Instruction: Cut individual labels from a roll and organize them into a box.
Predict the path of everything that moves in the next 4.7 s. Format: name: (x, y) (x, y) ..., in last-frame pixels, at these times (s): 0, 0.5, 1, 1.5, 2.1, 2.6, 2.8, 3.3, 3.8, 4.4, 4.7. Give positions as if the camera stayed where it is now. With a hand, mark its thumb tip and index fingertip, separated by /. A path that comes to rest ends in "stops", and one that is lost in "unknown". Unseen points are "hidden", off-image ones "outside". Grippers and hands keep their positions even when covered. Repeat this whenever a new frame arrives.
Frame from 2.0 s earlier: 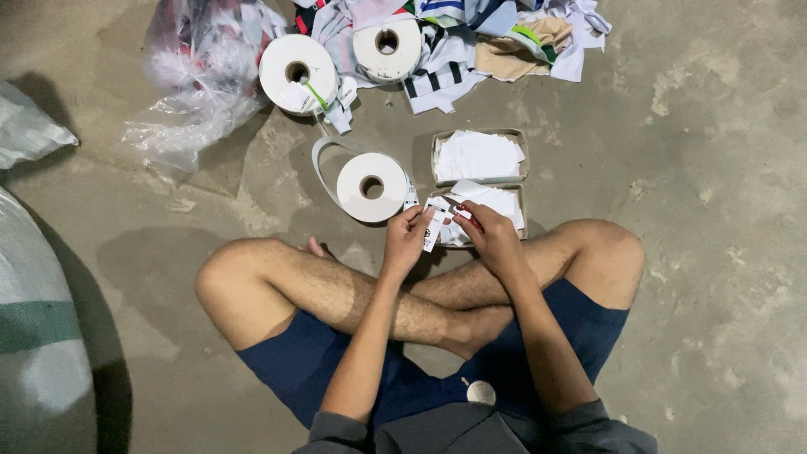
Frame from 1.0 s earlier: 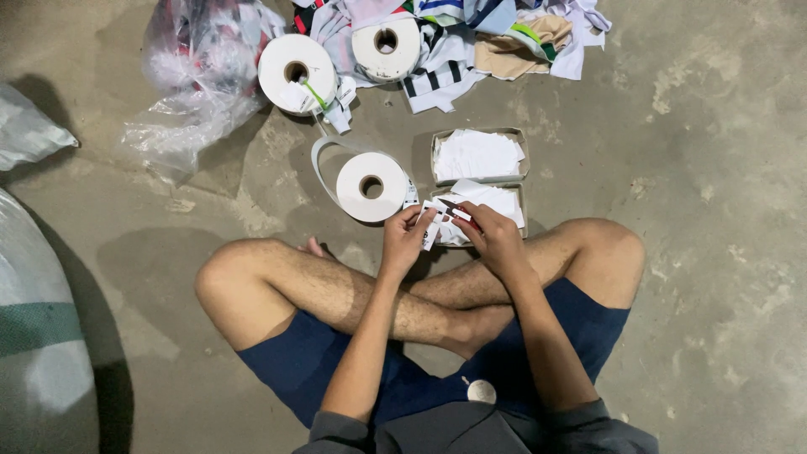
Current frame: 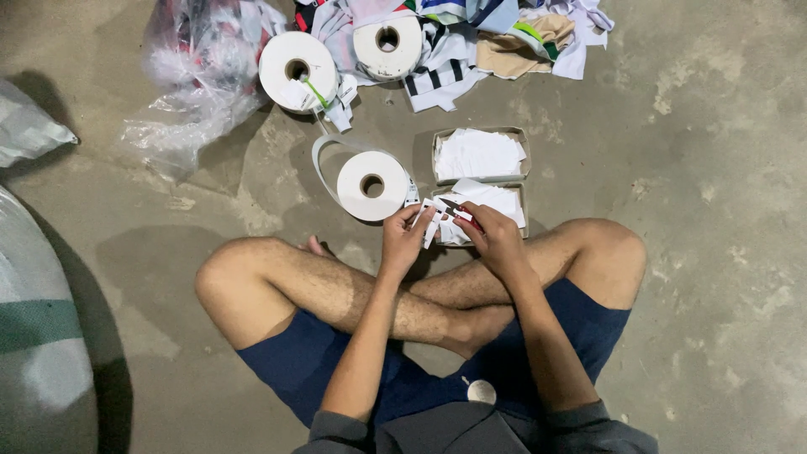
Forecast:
red thread snips: (459, 209) (463, 211) (462, 211) (459, 209) (459, 213) (476, 208) (520, 196) (499, 156) (487, 197) (482, 203) (473, 206)
printed label strip: (435, 219) (434, 221) (435, 221) (440, 224) (439, 226) (440, 229) (430, 220) (424, 214) (454, 231) (441, 227) (440, 220)
cut white label: hidden hidden hidden hidden hidden hidden (480, 204) (506, 145) hidden hidden hidden
left hand: (435, 208)/(438, 205) (439, 206)/(441, 203) (433, 208)/(437, 211) (440, 213)/(443, 211) (442, 217)/(444, 215) (446, 222)/(445, 221) (434, 212)/(434, 212) (426, 216)/(433, 206) (449, 229)/(465, 231) (435, 209)/(437, 205) (435, 208)/(433, 203)
right hand: (457, 222)/(459, 204) (460, 220)/(464, 203) (459, 220)/(462, 205) (456, 221)/(459, 206) (456, 222)/(458, 209) (463, 211)/(465, 215) (504, 188)/(500, 198) (495, 152)/(498, 153) (454, 205)/(484, 219) (448, 222)/(482, 228) (444, 228)/(473, 231)

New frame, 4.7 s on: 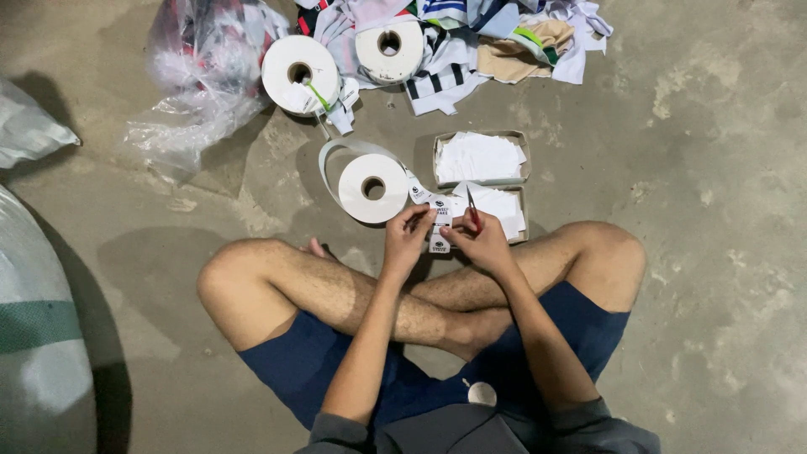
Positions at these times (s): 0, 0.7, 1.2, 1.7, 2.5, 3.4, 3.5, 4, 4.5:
red thread snips: (473, 209) (479, 212) (464, 218) (461, 209) (459, 209) (460, 208) (459, 209) (459, 209) (467, 229)
left hand: (435, 211)/(433, 206) (449, 218)/(439, 203) (427, 207)/(434, 206) (445, 219)/(442, 210) (439, 214)/(439, 209) (442, 217)/(443, 215) (441, 217)/(442, 215) (436, 212)/(436, 209) (451, 221)/(448, 215)
right hand: (443, 231)/(472, 234) (448, 223)/(476, 233) (454, 211)/(464, 195) (451, 214)/(455, 208) (450, 215)/(449, 211) (444, 220)/(447, 217) (446, 219)/(448, 217) (452, 216)/(443, 213) (471, 199)/(469, 198)

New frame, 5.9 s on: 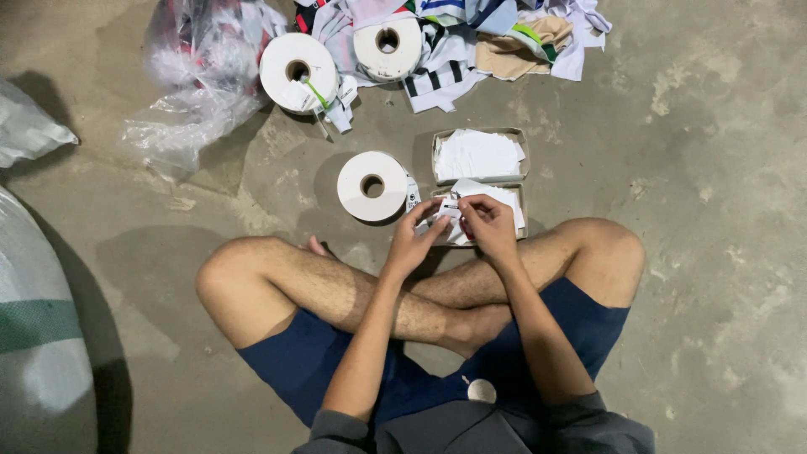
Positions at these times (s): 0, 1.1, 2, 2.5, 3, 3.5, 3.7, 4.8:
red thread snips: (459, 206) (456, 205) (458, 209) (460, 210) (460, 211) (462, 213) (462, 212) (477, 211)
printed label strip: (446, 212) (422, 209) (424, 209) (426, 211) (426, 211) (429, 212) (432, 213) (431, 220)
left hand: (449, 221)/(443, 200) (415, 199)/(417, 197) (419, 201)/(420, 196) (420, 203)/(420, 200) (425, 205)/(424, 201) (428, 207)/(428, 203) (434, 208)/(434, 204) (434, 211)/(435, 209)
right hand: (459, 204)/(458, 202) (457, 207)/(456, 195) (447, 217)/(459, 203) (450, 214)/(465, 207) (449, 216)/(462, 210) (448, 219)/(461, 211) (449, 216)/(462, 209) (462, 207)/(471, 202)

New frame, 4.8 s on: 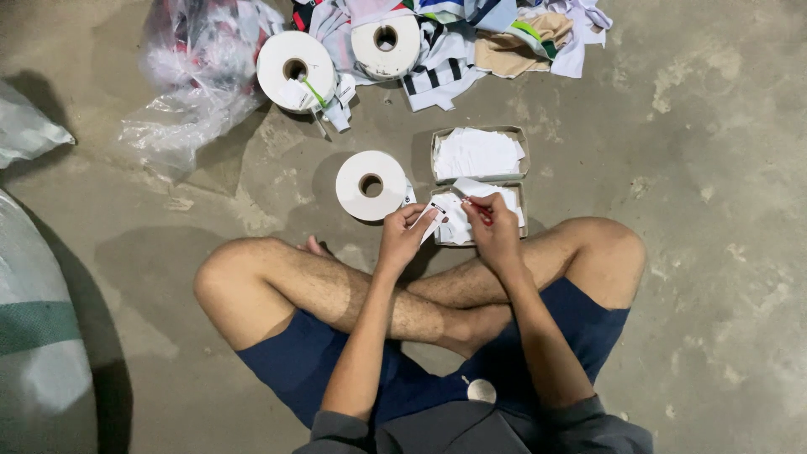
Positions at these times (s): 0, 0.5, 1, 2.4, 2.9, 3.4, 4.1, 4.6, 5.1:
red thread snips: (479, 211) (502, 195) (553, 177) (480, 211) (490, 209) (499, 204) (504, 201) (501, 202) (456, 211)
printed label strip: (432, 219) (430, 219) (427, 215) (443, 226) (439, 204) (442, 211) stops
cut white label: hidden (464, 208) (518, 173) hidden hidden hidden hidden hidden hidden
left hand: (436, 211)/(437, 208) (438, 212)/(434, 210) (433, 207)/(434, 203) (438, 209)/(437, 199) (438, 214)/(435, 196) (447, 219)/(444, 199) (454, 232)/(453, 202) (443, 220)/(442, 203) (454, 242)/(442, 208)
right hand: (464, 207)/(473, 202) (484, 194)/(483, 197) (538, 174)/(536, 184) (450, 228)/(481, 233) (454, 219)/(486, 227) (459, 213)/(487, 222) (461, 217)/(494, 216) (464, 208)/(493, 219) (446, 220)/(449, 215)

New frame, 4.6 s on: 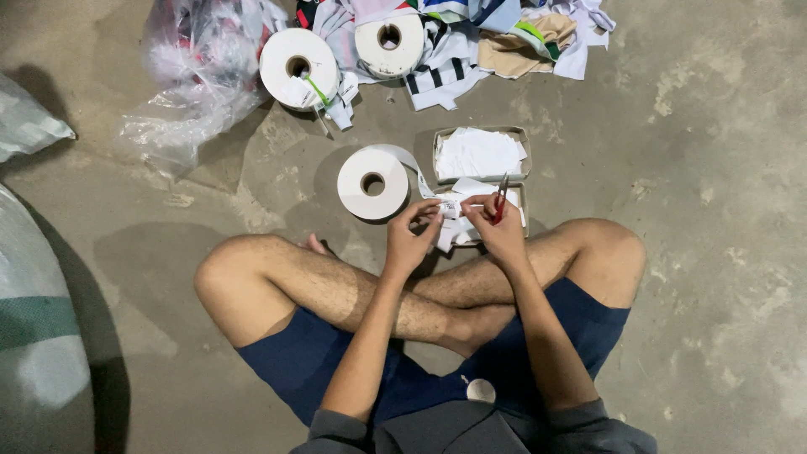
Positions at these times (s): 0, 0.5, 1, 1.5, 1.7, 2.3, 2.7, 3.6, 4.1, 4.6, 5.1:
red thread snips: (501, 199) (455, 209) (451, 222) stops
printed label strip: (449, 212) (445, 214) (448, 189) (462, 183) (438, 159) (442, 133) (434, 147) (473, 190) (434, 164) (456, 177) (445, 183)
left hand: (442, 218)/(442, 200) (453, 240)/(442, 205) (391, 199)/(383, 165) (386, 208)/(385, 162) (402, 225)/(407, 168) (416, 216)/(406, 173) (411, 207)/(396, 166) (391, 220)/(396, 172) (389, 215)/(393, 165) (390, 217)/(392, 162) (417, 211)/(405, 165)
right hand: (464, 206)/(493, 217) (446, 218)/(448, 213) (478, 201)/(477, 200) (484, 203)/(511, 183) (440, 187)/(443, 181) (451, 150)/(450, 155) (433, 176)/(441, 178) (493, 199)/(502, 222) (437, 176)/(445, 184) (476, 205)/(486, 210) (460, 187)/(476, 201)

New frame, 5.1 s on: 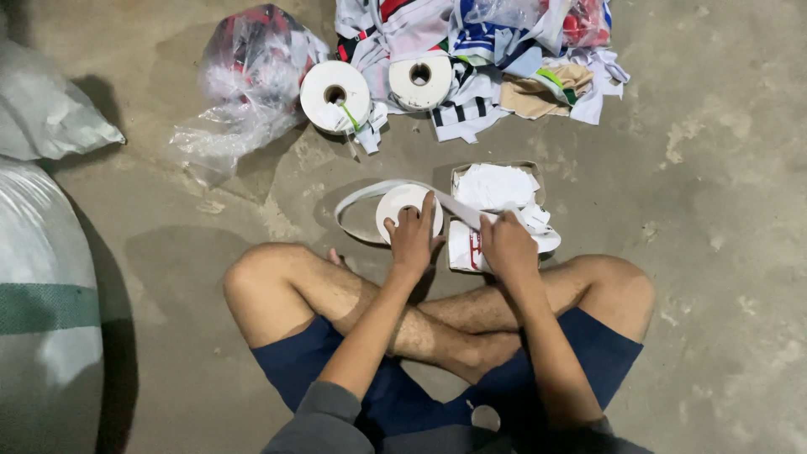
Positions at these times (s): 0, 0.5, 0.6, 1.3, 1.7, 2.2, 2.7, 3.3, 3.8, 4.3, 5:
printed label strip: (467, 213) (457, 208) (464, 208) (469, 207) (476, 208) (459, 213) (463, 203) (450, 191) (463, 197) (452, 190) (475, 211)
left hand: (437, 237)/(429, 193) (421, 241)/(426, 193) (415, 251)/(434, 198) (443, 238)/(426, 190) (430, 253)/(439, 198) (416, 249)/(436, 202) (417, 255)/(435, 194) (448, 248)/(439, 198) (453, 227)/(433, 192) (419, 249)/(445, 195) (429, 234)/(438, 190)
right hand: (481, 218)/(495, 233) (448, 220)/(464, 228) (470, 217)/(490, 237) (474, 221)/(488, 229) (495, 213)/(512, 233) (452, 215)/(467, 221) (465, 220)/(476, 229) (451, 192)/(457, 208) (471, 209)/(482, 225) (455, 192)/(465, 209) (487, 222)/(492, 245)

